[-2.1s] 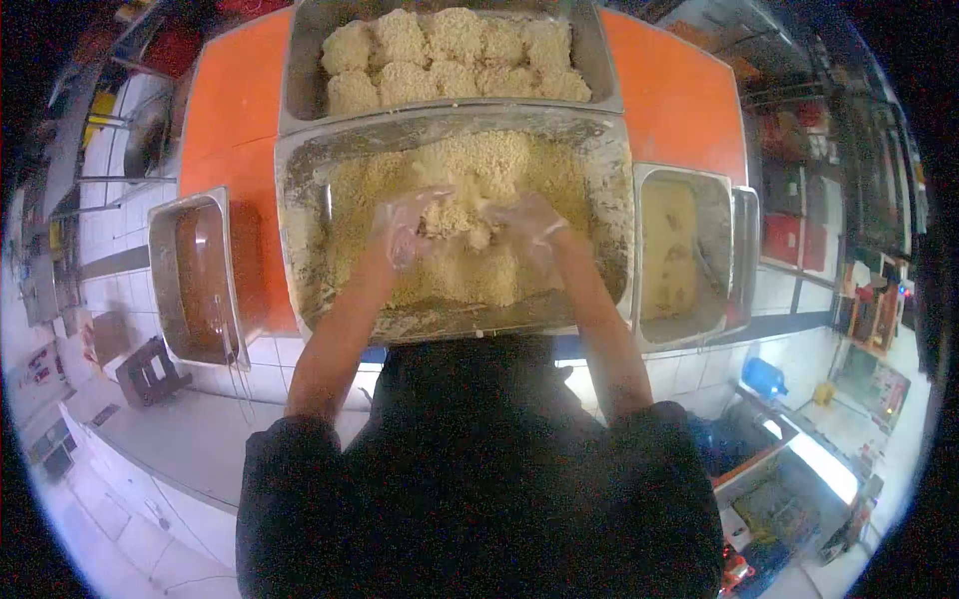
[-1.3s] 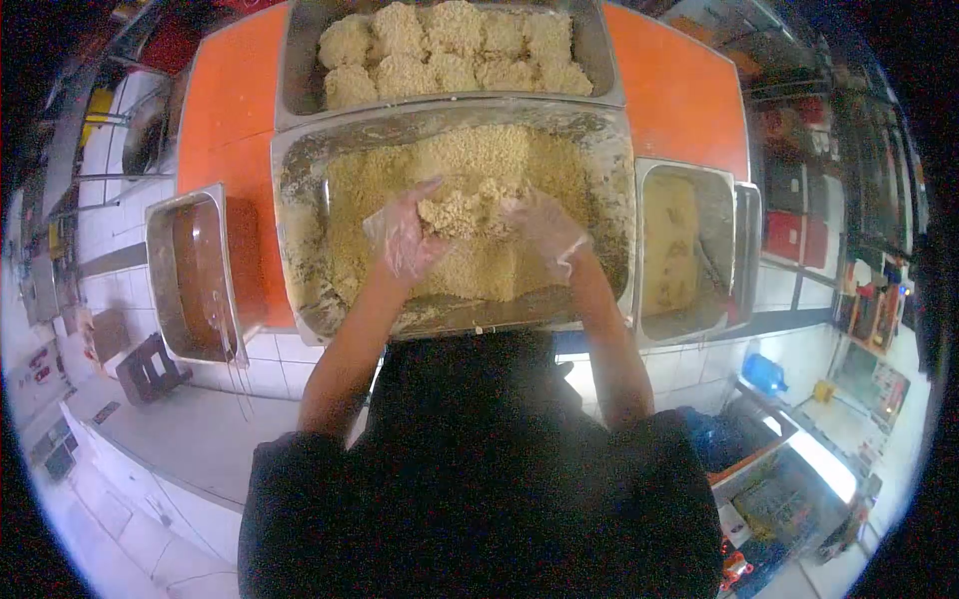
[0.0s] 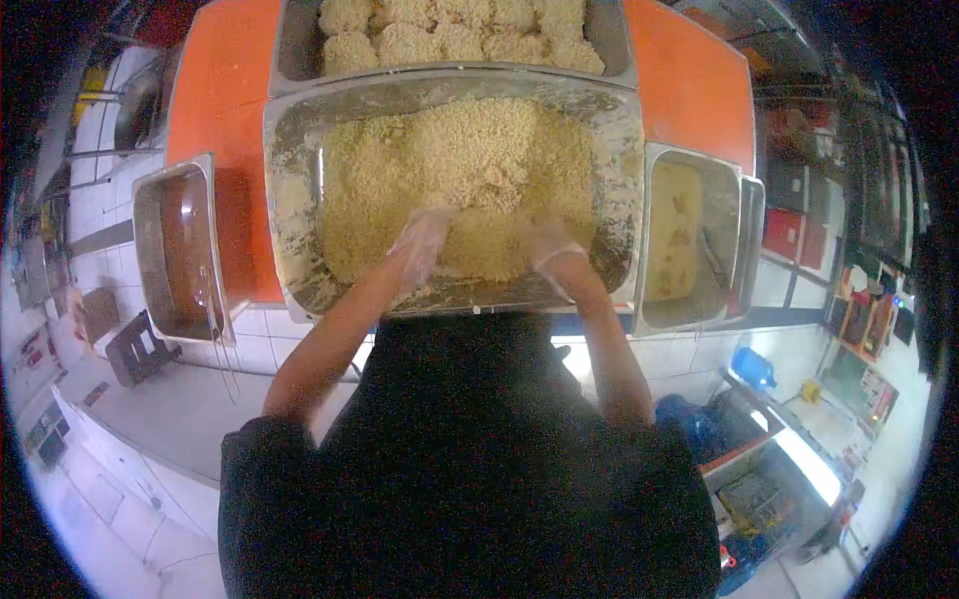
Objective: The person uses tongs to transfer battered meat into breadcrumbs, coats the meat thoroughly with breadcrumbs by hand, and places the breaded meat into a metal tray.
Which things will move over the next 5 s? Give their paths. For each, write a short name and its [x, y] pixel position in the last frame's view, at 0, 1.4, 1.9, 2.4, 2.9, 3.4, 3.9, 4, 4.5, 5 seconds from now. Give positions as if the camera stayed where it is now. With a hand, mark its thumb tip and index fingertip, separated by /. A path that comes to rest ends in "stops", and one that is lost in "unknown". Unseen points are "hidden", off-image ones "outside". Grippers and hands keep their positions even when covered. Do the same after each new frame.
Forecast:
breaded meat piece: [491, 183] [474, 201] [501, 194] [501, 194] hidden hidden hidden hidden hidden hidden
left hand: [447, 231]/[449, 210] [442, 221]/[447, 205] [453, 186]/[442, 162] [453, 234]/[452, 233] [434, 178]/[443, 162] [455, 180]/[462, 159] [474, 170]/[470, 153] [479, 169]/[478, 142] [495, 193]/[500, 164] [521, 185]/[535, 174]
right hand: [530, 264]/[526, 237] [491, 204]/[502, 185] [549, 223]/[551, 201] [529, 265]/[529, 257] [551, 207]/[554, 172] [552, 192]/[548, 156] [537, 181]/[549, 161] [544, 174]/[553, 151] [543, 176]/[544, 159] [477, 187]/[467, 157]

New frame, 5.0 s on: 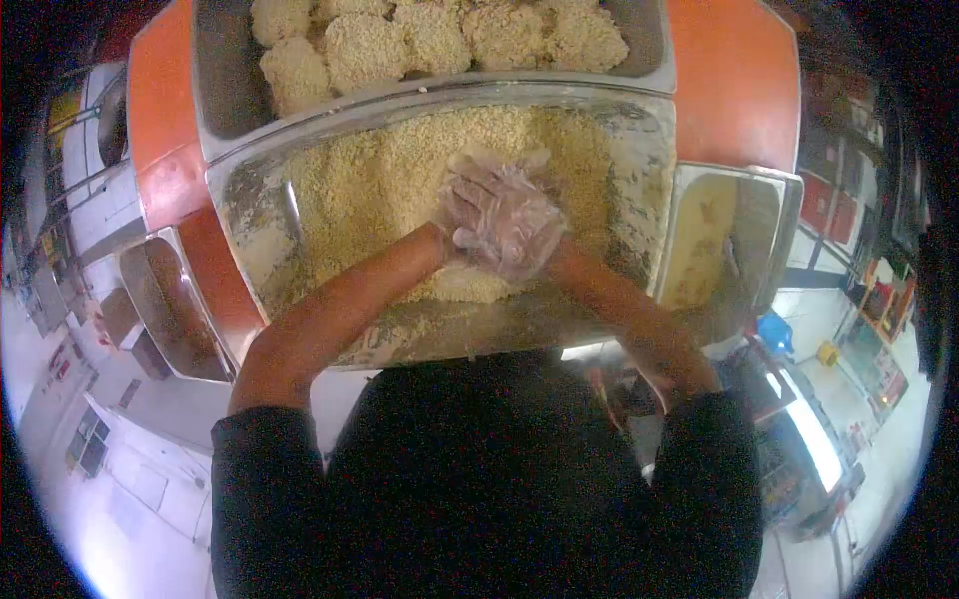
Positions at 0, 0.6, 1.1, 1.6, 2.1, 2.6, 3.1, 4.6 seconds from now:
breaded meat piece: hidden hidden hidden [489, 238] [471, 248] hidden hidden hidden
left hand: [518, 218]/[537, 193] [515, 219]/[529, 192] [393, 212]/[404, 187] [430, 209]/[441, 184] [408, 219]/[423, 189] [386, 295]/[392, 269] [451, 283]/[461, 254] [354, 317]/[345, 284]
right hand: [463, 237]/[449, 195] [466, 231]/[449, 193] [565, 202]/[567, 178] [545, 186]/[533, 189] [536, 185]/[519, 195] [566, 291]/[567, 272] [547, 266]/[551, 235] [531, 222]/[517, 191]

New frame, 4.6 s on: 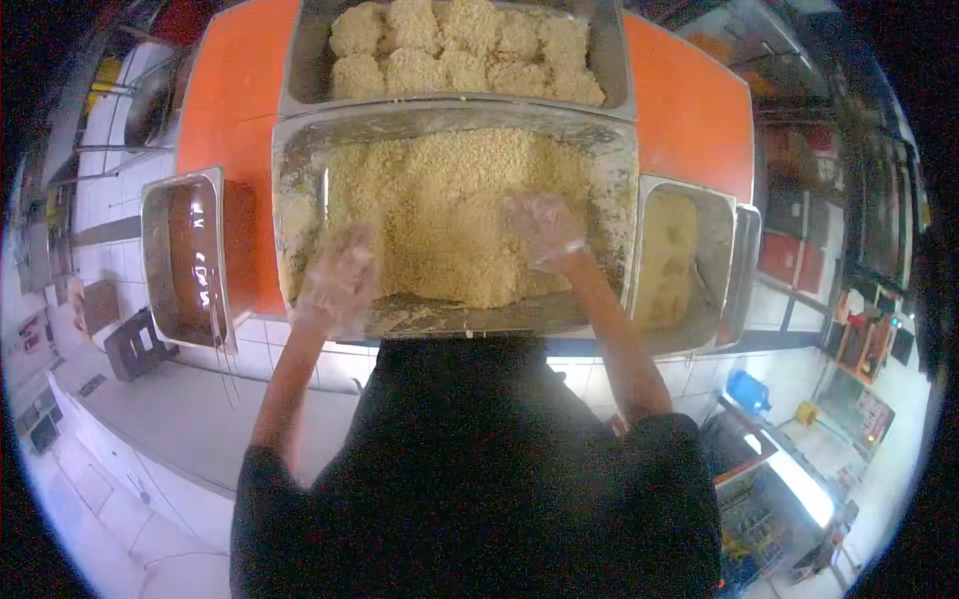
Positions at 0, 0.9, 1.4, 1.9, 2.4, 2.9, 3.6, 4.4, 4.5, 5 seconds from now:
breaded meat piece: hidden [465, 223] [491, 218] [491, 232] [488, 53] [477, 61] [486, 72] stops
metal tongs with red handle: [706, 307] [706, 307] [706, 307] [706, 307] [706, 307] [706, 307] [706, 307] [711, 299] [711, 301] [739, 328]
left hand: [374, 266]/[373, 234] [344, 301]/[340, 286] [346, 303]/[340, 290] [343, 300]/[336, 283] [350, 308]/[345, 298] [357, 311]/[343, 288] [351, 307]/[345, 294] [430, 318]/[437, 295] [433, 311]/[439, 285] [410, 294]/[419, 272]
right hand: [528, 220]/[518, 194] [449, 245]/[465, 216] [510, 229]/[508, 222] [522, 228]/[512, 200] [502, 32]/[492, 31] [510, 78]/[513, 67] [543, 132]/[529, 118] [707, 319]/[717, 301] [714, 321]/[721, 305] [737, 357]/[747, 347]

